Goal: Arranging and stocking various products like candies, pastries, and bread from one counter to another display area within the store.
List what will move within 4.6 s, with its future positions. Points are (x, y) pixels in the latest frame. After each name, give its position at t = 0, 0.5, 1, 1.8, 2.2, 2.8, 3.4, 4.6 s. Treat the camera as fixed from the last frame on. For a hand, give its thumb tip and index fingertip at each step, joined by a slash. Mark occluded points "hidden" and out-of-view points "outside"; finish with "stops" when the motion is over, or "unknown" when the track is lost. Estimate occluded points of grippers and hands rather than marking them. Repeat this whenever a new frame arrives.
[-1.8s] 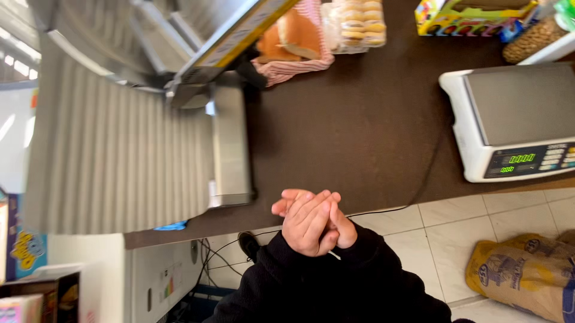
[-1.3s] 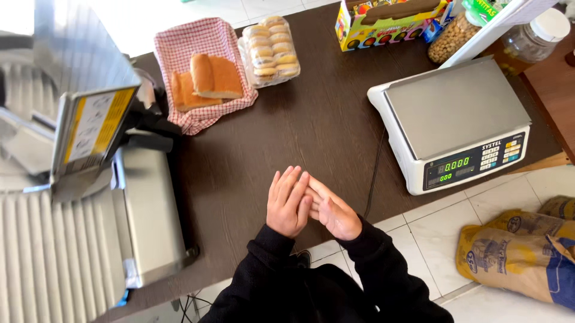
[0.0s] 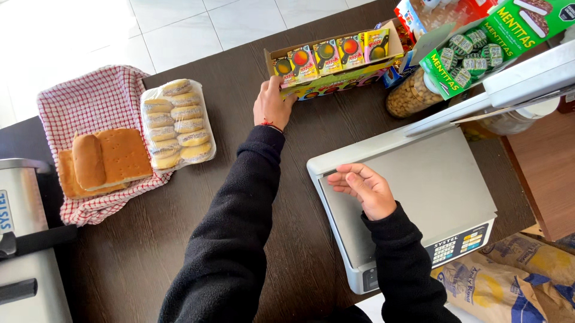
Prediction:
yellow jelly candy display box: (334, 61) (328, 70) (294, 114) (299, 96) (291, 124) (214, 236) (221, 233) outside
left hand: (295, 96)/(283, 81) (296, 121)/(280, 99) (277, 177)/(254, 155) (284, 161)/(255, 132) (272, 196)/(257, 172) (173, 299)/(162, 286) (145, 261)/(166, 243) outside
right hand: (348, 175)/(338, 169) (344, 179)/(334, 170) (294, 168)/(308, 153) (285, 155)/(300, 135) (289, 189)/(295, 176) (322, 223)/(309, 205) (283, 202)/(267, 197) outside

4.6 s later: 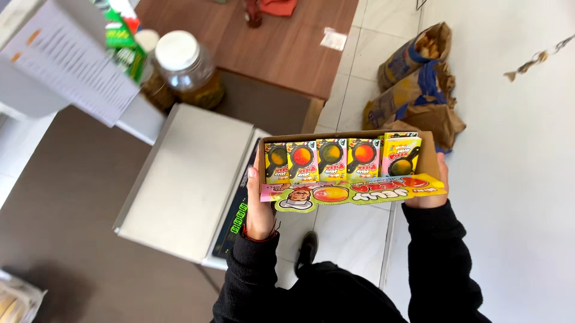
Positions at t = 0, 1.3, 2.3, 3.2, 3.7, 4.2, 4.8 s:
yellow jelly candy display box: (349, 167) outside outside outside outside outside outside
left hand: (257, 163)/(266, 134) outside outside outside outside outside outside
right hand: (442, 150)/(408, 137) outside outside outside outside outside outside

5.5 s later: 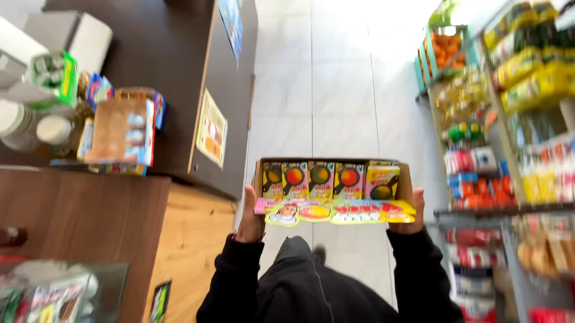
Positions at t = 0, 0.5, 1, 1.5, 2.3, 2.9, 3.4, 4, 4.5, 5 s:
yellow jelly candy display box: (332, 188) (338, 54) outside outside outside outside outside outside outside outside
left hand: (246, 189)/(278, 173) (274, 32)/(289, 30) outside outside outside outside outside outside outside outside
right hand: (422, 187)/(396, 170) (408, 62)/(388, 56) outside outside outside outside outside outside outside outside

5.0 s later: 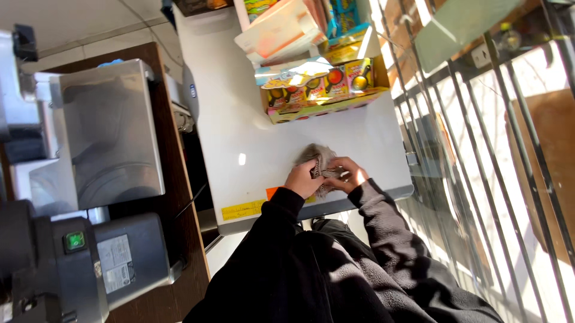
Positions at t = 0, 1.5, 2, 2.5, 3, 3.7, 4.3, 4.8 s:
gray-brown rag: (320, 165) hidden hidden hidden hidden hidden hidden (364, 166)
left hand: (323, 177)/(319, 161) outside outside outside outside outside outside outside
right hand: (324, 180)/(329, 163) outside outside outside outside outside outside outside

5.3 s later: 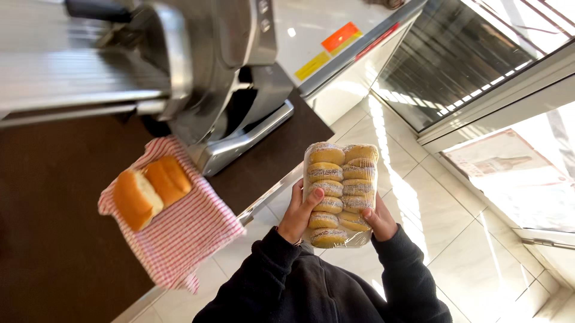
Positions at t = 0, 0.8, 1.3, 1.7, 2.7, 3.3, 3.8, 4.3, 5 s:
plastic-wrapped tray of pastries: (340, 194) (354, 59) (310, 46) (286, 20) (257, 2) outside stops
left hand: (326, 188)/(315, 176) (339, 42)/(329, 56) (298, 26)/(292, 45) (269, 5)/(268, 21) outside/(248, 6) outside (287, 5)/(283, 22) (354, 59)/(336, 60) (241, 233)/(246, 236)
right hand: (343, 210)/(341, 170) (369, 54)/(357, 46) (324, 41)/(325, 39) (294, 13)/(298, 15) (293, 35)/(297, 38) (281, 16)/(284, 21) (300, 14)/(295, 16) (336, 81)/(339, 86) (259, 205)/(254, 205)

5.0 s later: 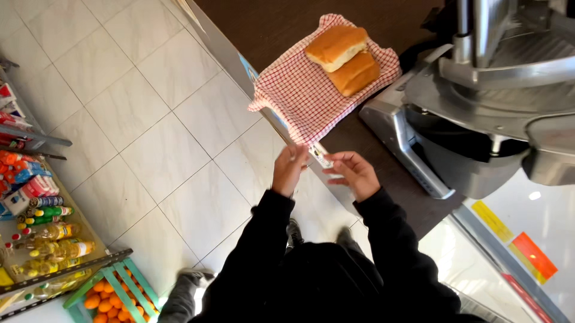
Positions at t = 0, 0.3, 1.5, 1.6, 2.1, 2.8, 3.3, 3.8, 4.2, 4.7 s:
bread tray with red checkered cloth: (323, 79) (325, 81) (255, 108) (264, 121) (334, 255) (492, 304) (537, 253) (523, 229) (515, 226) (526, 226)
left hand: (308, 148)/(302, 152) (305, 118)/(285, 120) (213, 96)/(220, 85) (223, 103)/(233, 93) (308, 196)/(322, 188) (489, 238)/(471, 227) (501, 196)/(487, 189) (482, 183)/(473, 178) (475, 186)/(467, 181) (478, 192)/(475, 180)
right hand: (335, 164)/(334, 159) (332, 131)/(335, 131) (309, 148)/(320, 143) (314, 174)/(328, 166) outside outside outside (569, 267)/(568, 265) outside outside

